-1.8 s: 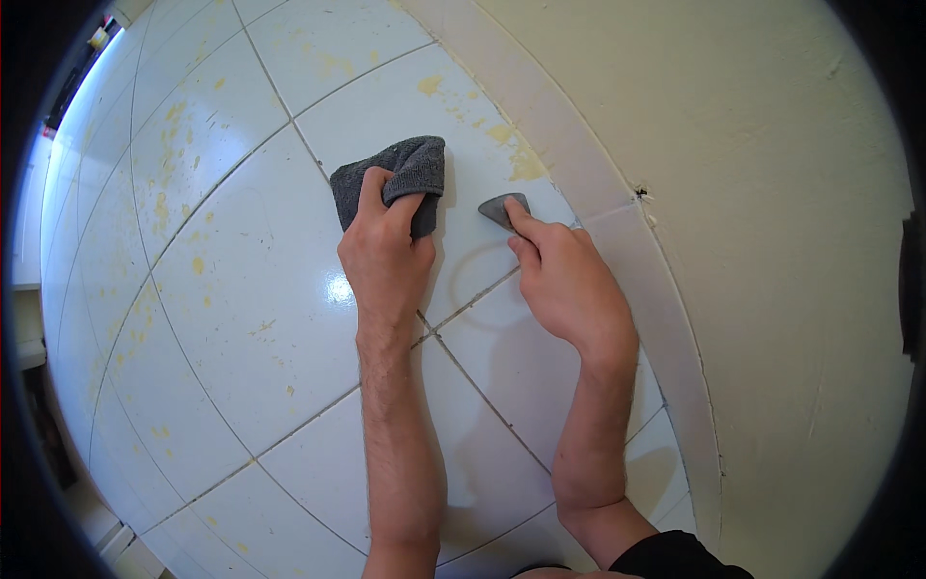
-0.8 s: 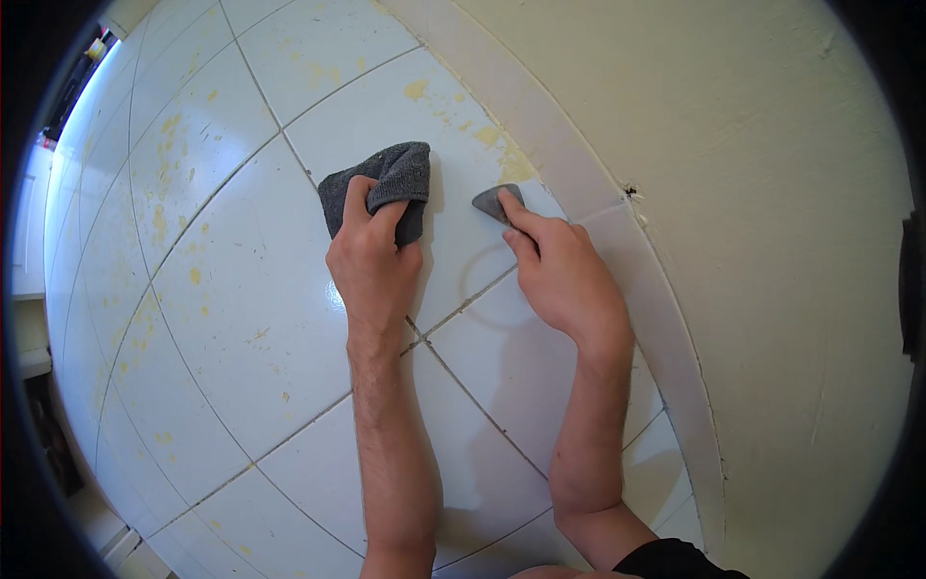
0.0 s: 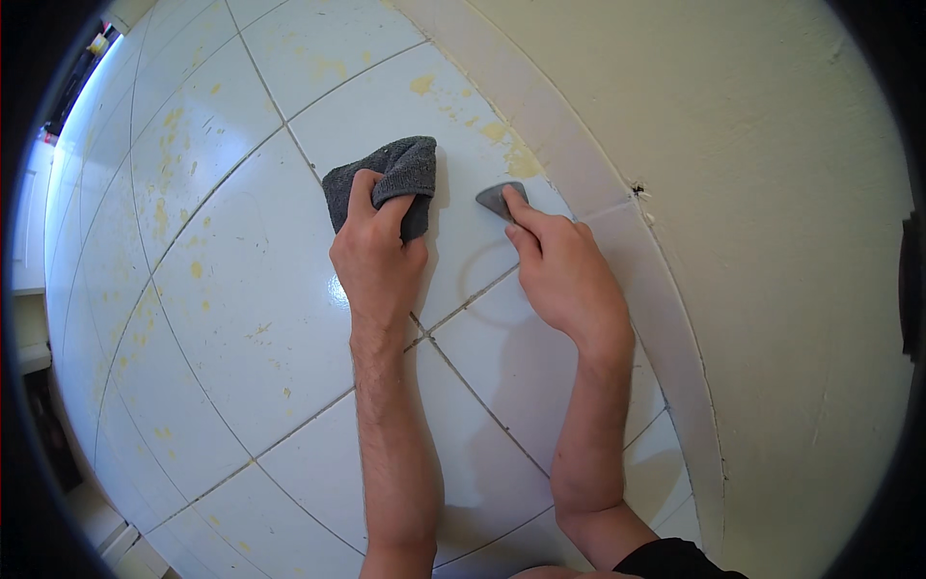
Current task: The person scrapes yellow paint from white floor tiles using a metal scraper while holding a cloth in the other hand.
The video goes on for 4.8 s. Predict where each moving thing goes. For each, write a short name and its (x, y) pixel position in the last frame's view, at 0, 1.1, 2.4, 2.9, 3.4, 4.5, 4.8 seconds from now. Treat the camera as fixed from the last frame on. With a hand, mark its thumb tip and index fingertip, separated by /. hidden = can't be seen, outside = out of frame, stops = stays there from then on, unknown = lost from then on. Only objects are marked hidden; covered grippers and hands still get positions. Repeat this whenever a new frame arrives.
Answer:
right hand: (518, 224)/(512, 194) (517, 225)/(513, 201) (527, 232)/(530, 207) stops

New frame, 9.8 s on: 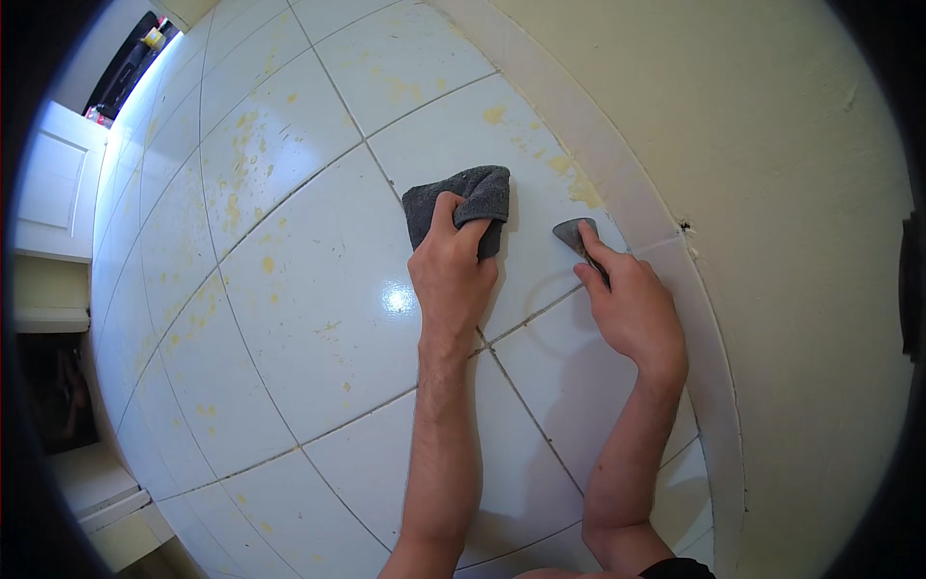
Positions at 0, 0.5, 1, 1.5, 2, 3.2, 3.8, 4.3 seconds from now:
metal paint scraper: (584, 250) (583, 250) (584, 250) (583, 250) (619, 202) (603, 214) stops
right hand: (585, 267)/(588, 236) (584, 268)/(588, 237) (584, 269)/(589, 236) (583, 268)/(586, 228) (620, 246)/(603, 204) (603, 258)/(583, 220) (615, 252)/(596, 218) (607, 254)/(591, 223)

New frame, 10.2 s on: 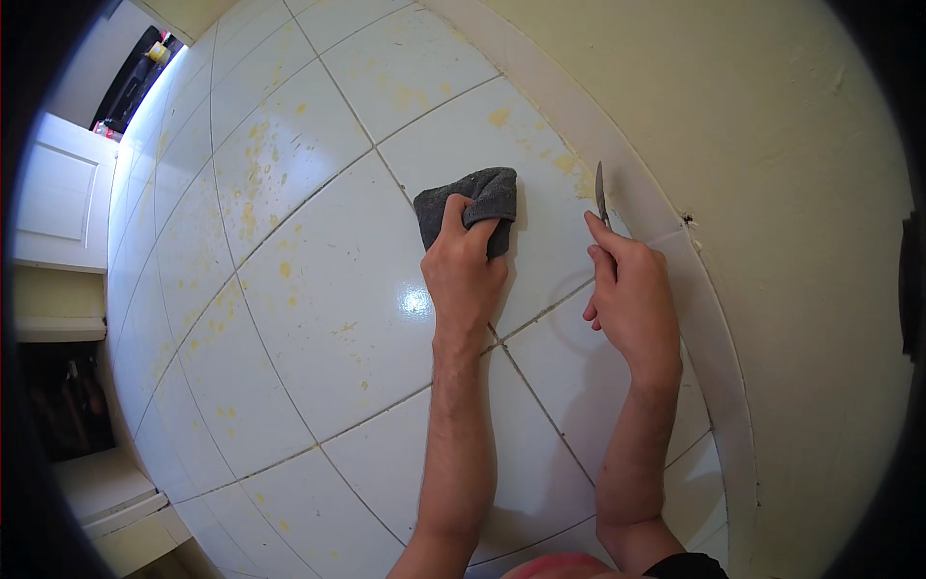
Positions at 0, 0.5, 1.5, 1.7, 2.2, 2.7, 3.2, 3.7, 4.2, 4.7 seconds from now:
metal paint scraper: (603, 216) (613, 250) (613, 246) (606, 237) (611, 235) (631, 230) (624, 222) (600, 300) (677, 349) (653, 337)
right hand: (600, 249)/(591, 225) (616, 279)/(604, 257) (616, 275)/(608, 235) (609, 263)/(611, 256) (616, 251)/(624, 271) (625, 244)/(621, 265) (612, 226)/(611, 242) (608, 313)/(625, 307) (677, 371)/(681, 322) (646, 351)/(653, 286)

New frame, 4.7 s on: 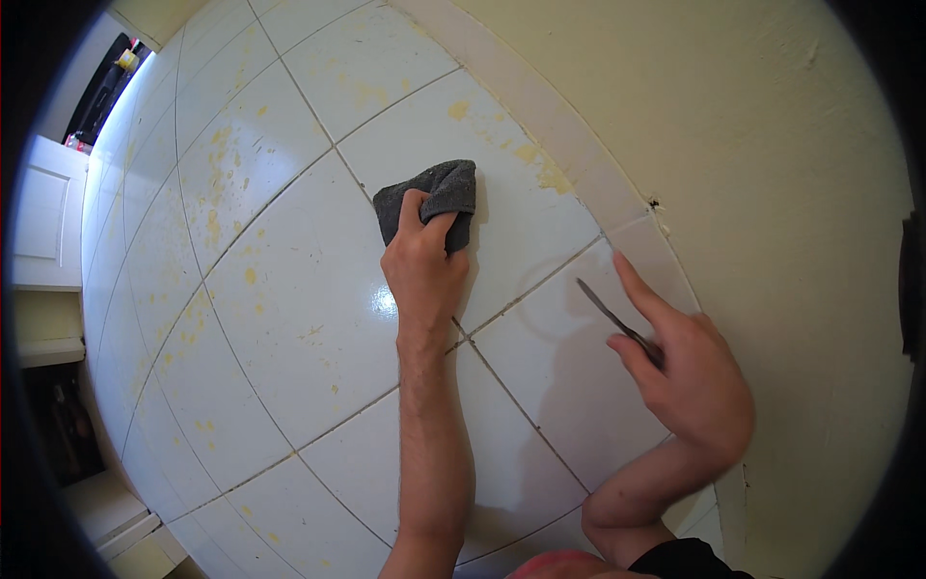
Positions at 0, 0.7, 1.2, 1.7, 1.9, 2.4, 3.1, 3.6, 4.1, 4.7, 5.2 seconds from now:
dark gray cloth: (427, 201) (425, 203) (424, 201) (424, 202) (422, 202) (435, 196) (447, 122) (486, 194) (400, 182) (413, 228) (308, 175)
metal paint scraper: (622, 326) (540, 298) (552, 309) (578, 280) (564, 258) (580, 277) (580, 318) (584, 312) (591, 304) (513, 258) (616, 205)
left hand: (443, 239)/(451, 211) (447, 243)/(454, 211) (446, 244)/(453, 212) (444, 238)/(452, 209) (442, 239)/(450, 212) (450, 240)/(460, 207) (458, 143)/(460, 136) (488, 217)/(497, 201) (383, 178)/(375, 147) (370, 221)/(398, 201) (314, 209)/(293, 163)
right hand: (615, 341)/(619, 273) (547, 312)/(564, 316) (555, 329)/(575, 329) (584, 306)/(580, 275) (580, 284)/(569, 241) (600, 299)/(579, 250) (598, 347)/(565, 294) (608, 340)/(578, 288) (609, 332)/(593, 282) (528, 265)/(522, 261) (622, 266)/(602, 194)

